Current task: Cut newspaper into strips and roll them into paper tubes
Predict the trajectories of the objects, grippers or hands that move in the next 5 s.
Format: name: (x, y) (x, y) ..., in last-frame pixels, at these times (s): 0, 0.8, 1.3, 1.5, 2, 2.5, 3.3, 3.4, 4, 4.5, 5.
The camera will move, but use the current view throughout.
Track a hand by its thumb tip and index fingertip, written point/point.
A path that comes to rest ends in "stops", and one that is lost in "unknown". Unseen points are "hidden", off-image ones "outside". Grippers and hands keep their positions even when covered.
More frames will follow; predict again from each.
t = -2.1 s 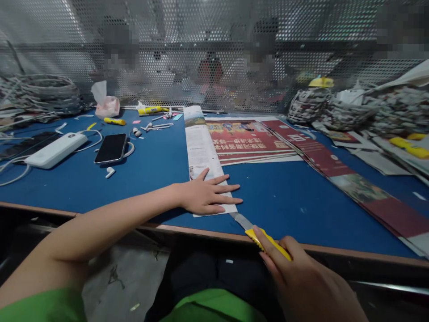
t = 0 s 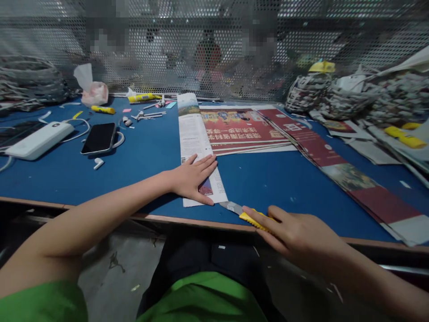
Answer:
yellow utility knife: (252, 217) (255, 213) (257, 213) (257, 213) (255, 215) (258, 218) (262, 227) (259, 233) (258, 227) (252, 235) (252, 236)
right hand: (262, 227)/(245, 211) (264, 218)/(249, 205) (267, 219)/(250, 206) (266, 218)/(249, 207) (265, 218)/(248, 207) (268, 223)/(251, 210) (272, 235)/(255, 218) (269, 239)/(251, 221) (270, 233)/(254, 215) (271, 241)/(249, 228) (264, 239)/(247, 228)

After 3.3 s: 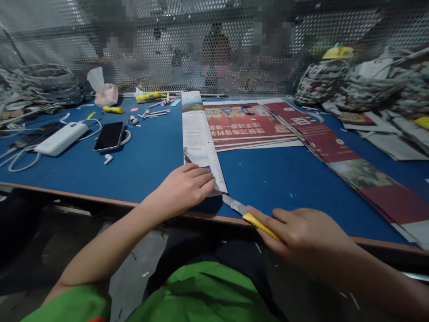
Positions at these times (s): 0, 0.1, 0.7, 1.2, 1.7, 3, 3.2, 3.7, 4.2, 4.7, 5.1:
yellow utility knife: (255, 220) (252, 226) (250, 220) (243, 227) (244, 228) (243, 224) (231, 223) (208, 209) (209, 211) (206, 209) (207, 208)
folded white newspaper strip: (197, 137) (197, 137) (195, 138) (191, 141) (190, 141) (190, 140) (186, 140) (178, 131) stops
left hand: (210, 185)/(213, 185) (210, 184)/(213, 185) (207, 185)/(209, 187) (196, 195)/(198, 195) (209, 204)/(212, 199) (208, 202)/(210, 199) (200, 202)/(201, 199) (174, 189)/(181, 187) (170, 188)/(184, 181) stops
right hand: (263, 228)/(249, 212) (261, 231)/(245, 214) (261, 226)/(248, 209) (260, 233)/(242, 220) (256, 231)/(241, 220) (251, 228)/(237, 215) (239, 229)/(228, 214) (214, 214)/(205, 200) (215, 215)/(207, 204) (211, 212)/(204, 201) (211, 211)/(204, 200)

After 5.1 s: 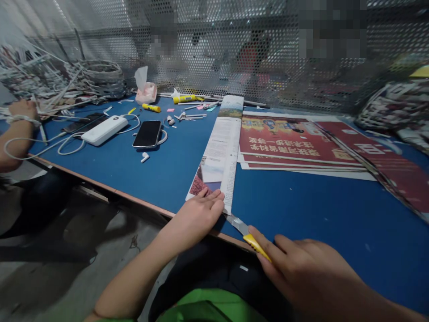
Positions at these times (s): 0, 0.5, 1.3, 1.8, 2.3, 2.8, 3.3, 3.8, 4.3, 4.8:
yellow utility knife: (254, 243) (253, 238) (253, 235) (254, 233) (253, 229) (257, 231) (254, 221) (253, 216) stops
left hand: (209, 207)/(223, 201) (208, 207)/(224, 200) (210, 206)/(224, 197) (209, 207)/(225, 197) (210, 206)/(225, 197) (208, 207)/(224, 197) (208, 208)/(225, 198) (209, 206)/(226, 200) (206, 206)/(225, 198) (233, 200)/(238, 179)
right hand: (264, 250)/(248, 230) (263, 245)/(249, 225) (259, 239)/(247, 220) (262, 240)/(249, 219) (260, 235)/(247, 215) (265, 236)/(252, 218) (260, 226)/(248, 207) (260, 223)/(249, 203) stops

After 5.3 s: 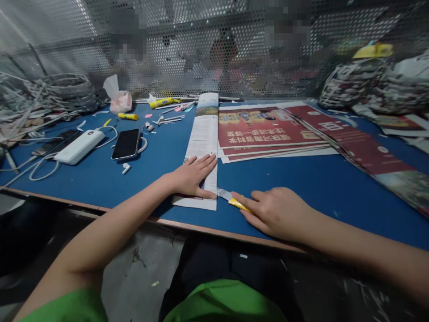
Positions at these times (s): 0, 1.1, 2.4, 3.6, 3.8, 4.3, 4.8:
yellow utility knife: (238, 204) (238, 196) (237, 187) (242, 188) (244, 190) (249, 215) (245, 209)
folded white newspaper strip: (203, 139) hidden hidden (206, 138) (207, 138) (208, 147) (206, 148)
right hand: (243, 209)/(231, 195) (244, 203)/(232, 188) (241, 192)/(232, 180) (244, 190)/(232, 181) (247, 194)/(234, 183) (255, 220)/(239, 203) (250, 215)/(237, 198)

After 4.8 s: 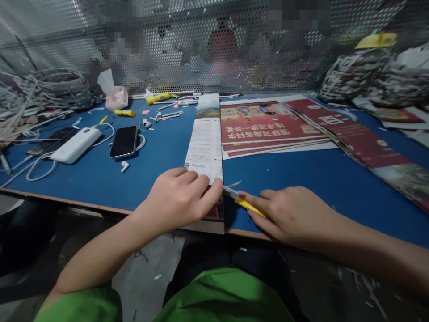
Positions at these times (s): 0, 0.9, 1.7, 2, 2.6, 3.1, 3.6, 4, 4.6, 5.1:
yellow utility knife: (245, 205) (245, 210) (241, 199) (239, 194) (237, 182) (238, 179) (236, 168) (236, 162) (235, 148) (234, 138)
left hand: (213, 184)/(213, 184) (220, 212)/(223, 175) (220, 213)/(220, 171) unknown
right hand: (251, 211)/(237, 195) (249, 217)/(239, 199) (244, 204)/(235, 187) (243, 199)/(235, 183) (241, 189)/(235, 174) (241, 185)/(235, 172) (239, 173)/(235, 160) (239, 166)/(234, 153) (236, 150)/(236, 144) (233, 139)/(236, 137)

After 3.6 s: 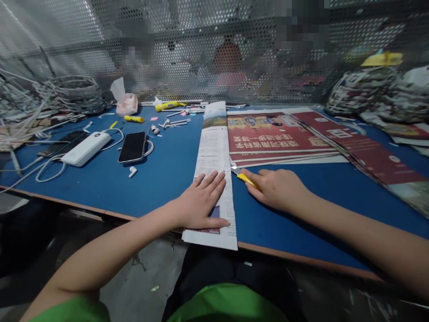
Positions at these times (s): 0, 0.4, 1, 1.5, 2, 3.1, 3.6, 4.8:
yellow utility knife: (245, 178) (244, 172) (243, 158) (242, 148) (243, 146) (253, 181) (254, 180) (251, 174)
folded white newspaper strip: (214, 154) (214, 154) (214, 154) (214, 154) (215, 154) (218, 196) (216, 192) (216, 193)
right hand: (248, 184)/(243, 170) (247, 176)/(242, 163) (244, 160)/(243, 154) (242, 150)/(244, 147) (242, 147)/(242, 143) (258, 186)/(248, 174) (256, 184)/(247, 172) (253, 178)/(245, 167)

